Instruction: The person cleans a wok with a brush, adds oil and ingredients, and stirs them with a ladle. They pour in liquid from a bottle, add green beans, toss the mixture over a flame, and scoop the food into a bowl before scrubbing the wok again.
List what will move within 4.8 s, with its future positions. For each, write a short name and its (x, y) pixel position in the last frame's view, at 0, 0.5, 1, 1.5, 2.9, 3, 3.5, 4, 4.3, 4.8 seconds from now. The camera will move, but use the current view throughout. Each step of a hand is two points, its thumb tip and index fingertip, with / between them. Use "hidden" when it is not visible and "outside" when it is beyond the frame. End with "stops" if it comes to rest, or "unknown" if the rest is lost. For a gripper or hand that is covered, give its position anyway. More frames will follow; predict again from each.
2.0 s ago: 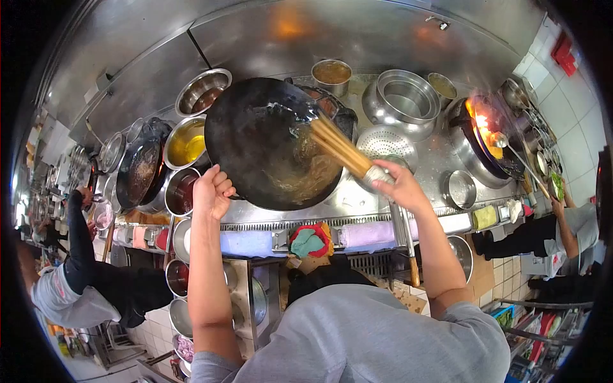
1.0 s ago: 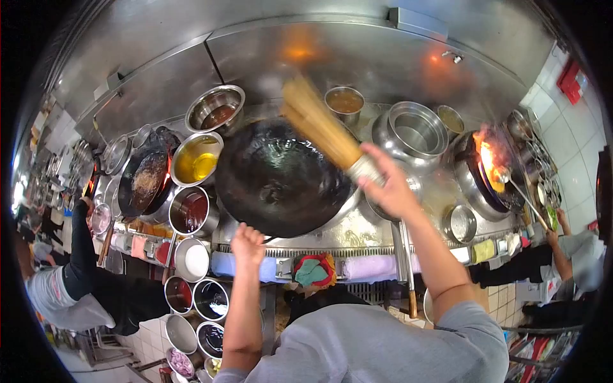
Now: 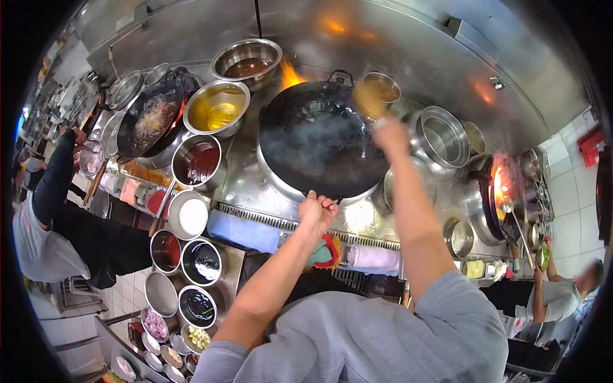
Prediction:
bamboo wok brush: (372, 105) (410, 69) (390, 95) (366, 99) (371, 233) (375, 237) (375, 231) stops
long-handled steel ladle: (416, 249) (416, 249) (416, 249) (416, 249) (416, 249) (416, 249) (436, 240) (261, 167) (223, 150) (282, 149)
left hand: (310, 189)/(319, 194) (340, 205)/(338, 194) (337, 203)/(336, 198) (338, 206)/(336, 199) (329, 227)/(332, 217) (312, 249)/(316, 244) (261, 334)/(260, 337) (255, 315)/(257, 312) (252, 323)/(253, 323) (255, 317)/(256, 316)
right hand: (379, 126)/(382, 124) (414, 90)/(419, 87) (393, 122)/(395, 120) (373, 116)/(377, 116) (380, 248)/(383, 234) (382, 255)/(385, 240) (426, 260)/(425, 258) (300, 200)/(301, 197) (239, 171)/(239, 171) (314, 171)/(297, 167)

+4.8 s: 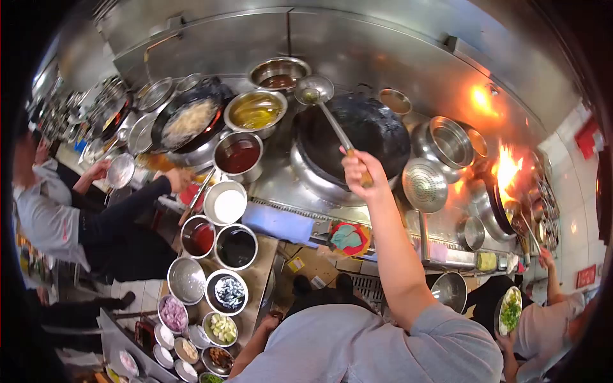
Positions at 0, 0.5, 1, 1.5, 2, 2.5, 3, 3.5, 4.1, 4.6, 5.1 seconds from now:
long-handled steel ladle: (335, 127) (416, 171) (410, 177) (371, 217) (372, 219) (373, 220) (373, 220) (373, 220) (373, 220) (373, 220) (387, 172)
small steel ingredient bowl: hidden hidden hidden hidden outside outside outside outside outside outside (274, 287)
small metal spoon: hidden hidden hidden hidden (227, 379) (227, 379) (204, 363) (202, 361) outside hidden hidden
left hand: (279, 313)/(280, 312) (330, 287)/(326, 286) (367, 275)/(359, 259) (356, 296)/(352, 291) outside outside outside outside outside outside (255, 302)/(255, 306)
right hand: (356, 149)/(343, 145) (410, 217)/(406, 209) (422, 219)/(421, 201) (373, 249)/(364, 237) (357, 274)/(364, 266) (293, 353)/(291, 348) (203, 350)/(207, 350) (204, 348)/(209, 350) (203, 351)/(206, 354) (229, 352)/(224, 347) (406, 208)/(412, 196)

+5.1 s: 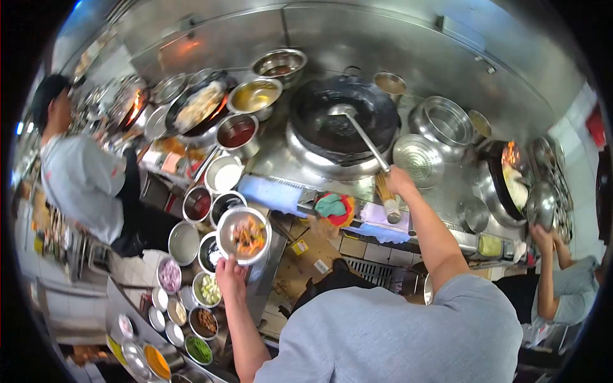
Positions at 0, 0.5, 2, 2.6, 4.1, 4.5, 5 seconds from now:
long-handled steel ladle: (365, 139) (380, 139) (267, 187) (235, 231) (368, 141) (359, 140) (367, 149)
small steel ingredient bowl: (243, 236) (331, 114) (261, 370) outside hidden hidden hidden
left hand: (230, 252)/(229, 256) (324, 121)/(322, 123) (265, 377)/(259, 375) outside (349, 152)/(345, 153) stops
right hand: (389, 176)/(396, 166) (379, 185)/(378, 182) (334, 204)/(322, 204) (300, 219)/(286, 219) (392, 200)/(395, 176) (402, 182)/(396, 162) (412, 197)/(410, 177)

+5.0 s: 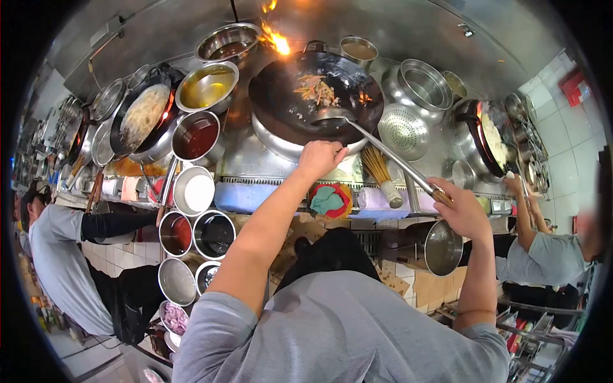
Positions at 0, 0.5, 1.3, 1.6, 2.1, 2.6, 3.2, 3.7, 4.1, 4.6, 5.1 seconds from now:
long-handled steel ladle: (385, 151) (354, 109) (412, 152) (382, 122) (350, 125) (353, 125) (413, 146) (352, 110) (359, 130) (374, 128) (325, 113)
left hand: (346, 147)/(338, 149) (327, 225)/(328, 218) (350, 237)/(344, 221) (357, 231)/(347, 219) (288, 295)/(281, 295) (290, 255)/(289, 258) (277, 263)/(278, 265) (287, 244)/(285, 244) (282, 261)/(280, 263) (292, 254)/(289, 255) (290, 253)/(288, 253)
right hand: (437, 199)/(431, 176) (376, 136)/(375, 126) (467, 203)/(461, 177) (426, 163)/(422, 145) (382, 168)/(377, 149) (368, 156)/(367, 143) (471, 190)/(462, 166) (359, 143)/(361, 136) (405, 170)/(398, 152) (413, 170)/(412, 154) (352, 148)/(351, 128)

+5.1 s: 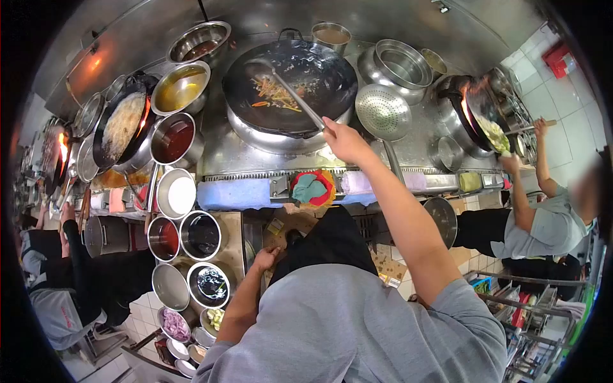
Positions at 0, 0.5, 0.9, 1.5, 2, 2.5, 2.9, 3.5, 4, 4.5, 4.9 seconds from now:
long-handled steel ladle: (296, 99) (382, 134) (345, 87) (333, 99) (310, 102) (389, 120) (350, 94) (364, 113) (350, 97) (329, 119) (357, 91)
left hand: (279, 246)/(278, 246) (310, 239)/(308, 235) (347, 220)/(338, 205) unknown
right hand: (327, 131)/(324, 111) (452, 185)/(443, 158) (372, 125)/(374, 115) (362, 135)/(358, 122) (349, 137)/(341, 117) (450, 156)/(440, 135) (361, 131)/(368, 115) (423, 151)/(412, 130) (391, 131)/(386, 118) (346, 133)/(342, 110) (376, 128)/(376, 112)

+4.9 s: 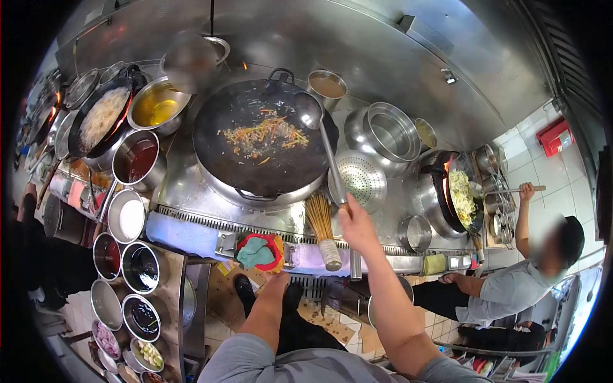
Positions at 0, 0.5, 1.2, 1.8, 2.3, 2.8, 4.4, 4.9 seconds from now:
long-handled steel ladle: (331, 161) (298, 179) (328, 159) (290, 166) (377, 203) (322, 152) (322, 170) hidden
left hand: (288, 267)/(280, 264) (287, 266)/(279, 264) (287, 265)/(279, 264) (286, 268)/(279, 266) (286, 267)/(279, 267) (286, 268)/(279, 268) (233, 342)/(231, 336) unknown
right hand: (342, 207)/(347, 189) (355, 229)/(344, 207) (346, 206)/(350, 187) (344, 215)/(335, 190) (444, 255)/(436, 230) (334, 209)/(339, 195) (328, 214)/(327, 217) unknown

